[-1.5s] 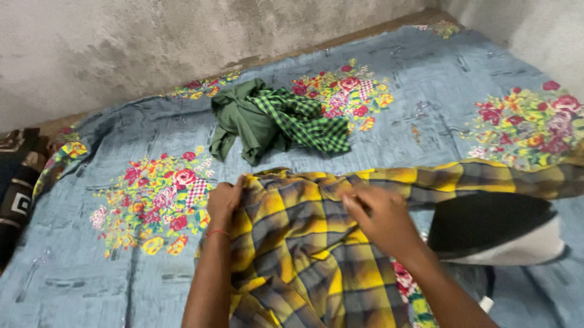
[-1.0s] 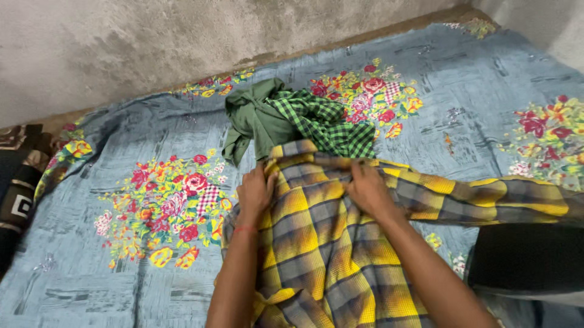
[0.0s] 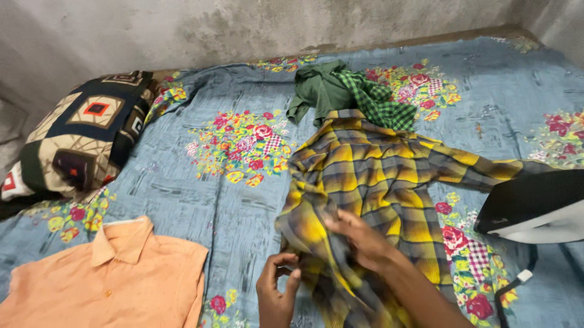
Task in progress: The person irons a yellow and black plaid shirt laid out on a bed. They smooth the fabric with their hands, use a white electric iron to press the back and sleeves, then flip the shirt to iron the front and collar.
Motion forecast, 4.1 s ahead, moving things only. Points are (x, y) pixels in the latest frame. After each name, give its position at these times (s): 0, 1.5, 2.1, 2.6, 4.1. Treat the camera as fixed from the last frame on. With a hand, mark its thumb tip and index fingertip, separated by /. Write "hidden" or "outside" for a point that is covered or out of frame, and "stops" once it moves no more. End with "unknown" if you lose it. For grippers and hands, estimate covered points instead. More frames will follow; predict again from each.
yellow and black plaid shirt: (374, 214) (379, 205) (385, 197) (384, 198) (350, 228)
left hand: (300, 269)/(292, 255) (68, 227)/(61, 224) (113, 191)/(103, 191) (107, 196)/(79, 197) outside
right hand: (328, 222)/(319, 220) (297, 151)/(289, 143) (289, 142)/(294, 124) (268, 169)/(266, 152) (480, 320)/(472, 301)

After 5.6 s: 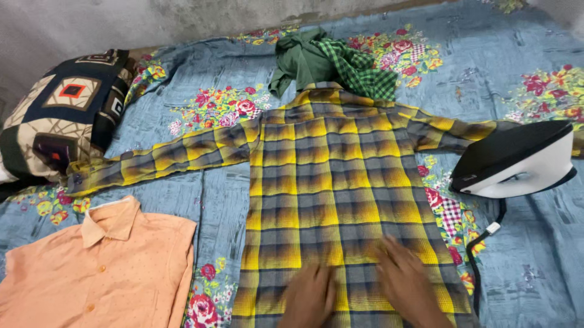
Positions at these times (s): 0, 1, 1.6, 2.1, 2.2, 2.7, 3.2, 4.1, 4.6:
left hand: (331, 282)/(328, 270) (290, 134)/(277, 115) (288, 129)/(286, 110) (263, 147)/(250, 127) (278, 143)/(269, 121) (273, 198)/(261, 175) (297, 239)/(276, 212) (287, 309)/(279, 268) (319, 160)/(310, 142)
right hand: (380, 270)/(378, 248) (331, 139)/(330, 124) (330, 124)/(336, 111) (364, 127)/(376, 113) (347, 129)/(357, 119) (383, 172)/(399, 155) (378, 227)/(397, 201) (375, 270)/(384, 242) (319, 160)/(326, 137)

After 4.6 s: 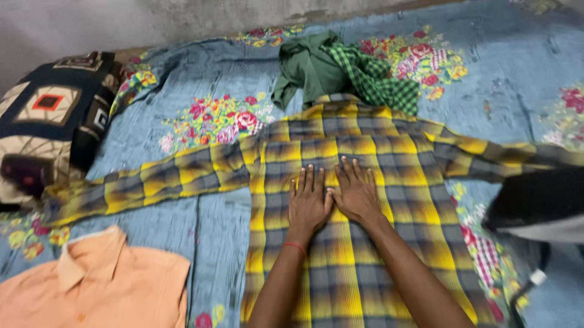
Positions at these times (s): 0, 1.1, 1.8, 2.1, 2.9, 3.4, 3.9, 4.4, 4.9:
white and black electric iron: (543, 206) (543, 206) (543, 206) (543, 206) (543, 206) (543, 206) (543, 206) (532, 177) (341, 176)
left hand: (330, 190)/(320, 168) (311, 150)/(299, 129) (273, 195)/(259, 171) (341, 217)/(329, 190) outside (292, 304)/(271, 268) (545, 280)/(544, 258) (581, 218)/(567, 202) (312, 170)/(306, 151)
right hand: (330, 189)/(339, 163) (390, 137)/(409, 120) (398, 180)/(413, 160) (339, 218)/(338, 197) outside (421, 278)/(439, 250) (530, 253)/(535, 244) (553, 199)/(567, 184) (348, 167)/(347, 132)

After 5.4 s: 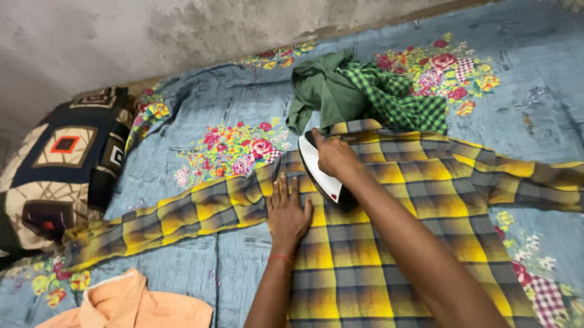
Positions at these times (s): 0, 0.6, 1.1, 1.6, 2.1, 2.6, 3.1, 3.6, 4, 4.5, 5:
white and black electric iron: (324, 170) (319, 183) (362, 178) (389, 172) (426, 167) (455, 187) (451, 216) (422, 214) (386, 196) (345, 198) (332, 220)
left hand: (308, 199)/(292, 178) (306, 199)/(291, 177) (310, 200)/(296, 178) (314, 204)/(303, 180) (384, 196)/(370, 170) (384, 198)/(367, 170) (379, 197)/(363, 169) (340, 215)/(324, 189) (341, 222)/(325, 195) (312, 225)/(294, 200) (302, 235)/(283, 212)
right hand: (325, 157)/(315, 130) (322, 167)/(302, 141) (365, 160)/(350, 132) (392, 156)/(384, 124) (430, 149)/(420, 120) (459, 172)/(448, 137) (453, 205)/(429, 166) (422, 205)/(400, 167) (387, 184)/(368, 149) (345, 185)/(325, 155) (333, 207)/(308, 177)

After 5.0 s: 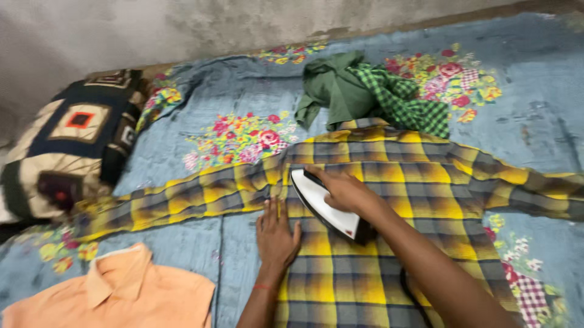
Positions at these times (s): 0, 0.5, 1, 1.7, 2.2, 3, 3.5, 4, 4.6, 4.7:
white and black electric iron: (328, 205) (314, 259) (297, 232) (344, 243) (383, 241) (427, 252) (467, 261) (478, 268) (468, 293) (466, 311)
left hand: (298, 221)/(280, 198) (264, 245)/(250, 220) (280, 251)/(264, 222) (302, 244)/(285, 221) (321, 247)/(302, 222) (306, 247)/(283, 225) outside/(450, 291) outside/(455, 315) (403, 292)/(387, 257) (401, 293)/(385, 255)
right hand: (329, 195)/(307, 165) (310, 250)/(283, 216) (298, 220)/(276, 189) (346, 229)/(326, 196) (387, 222)/(370, 185) (437, 236)/(417, 196) (481, 245)/(461, 202) (485, 256)/(468, 208) (472, 282)/(448, 231) (464, 296)/(444, 242)

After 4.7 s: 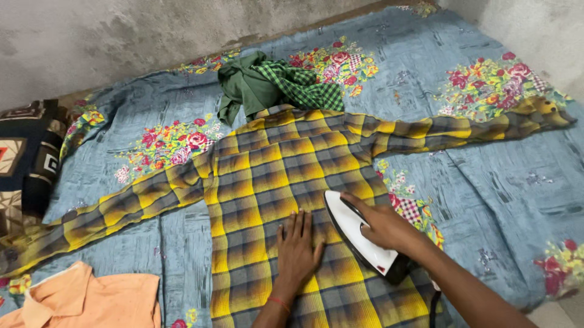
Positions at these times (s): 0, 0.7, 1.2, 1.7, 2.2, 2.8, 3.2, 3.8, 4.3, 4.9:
white and black electric iron: (365, 235) (340, 238) (326, 252) (301, 261) (278, 256) (256, 271) (228, 275) (280, 272) (320, 273) (352, 257)
left hand: (323, 237)/(307, 211) (307, 246)/(288, 221) (291, 256)/(273, 232) (270, 262)/(250, 239) (250, 269)/(232, 247) (229, 287)/(216, 267) (206, 283)/(195, 264) (255, 280)/(239, 255) (256, 281)/(236, 258) (310, 260)/(298, 234)
right hand: (363, 224)/(344, 187) (339, 231)/(327, 192) (324, 242)/(310, 201) (297, 251)/(280, 212) (273, 244)/(260, 207) (251, 262)/(234, 224) (220, 265)/(200, 232) (276, 262)/(255, 228) (317, 259)/(295, 222) (350, 244)/(339, 206)

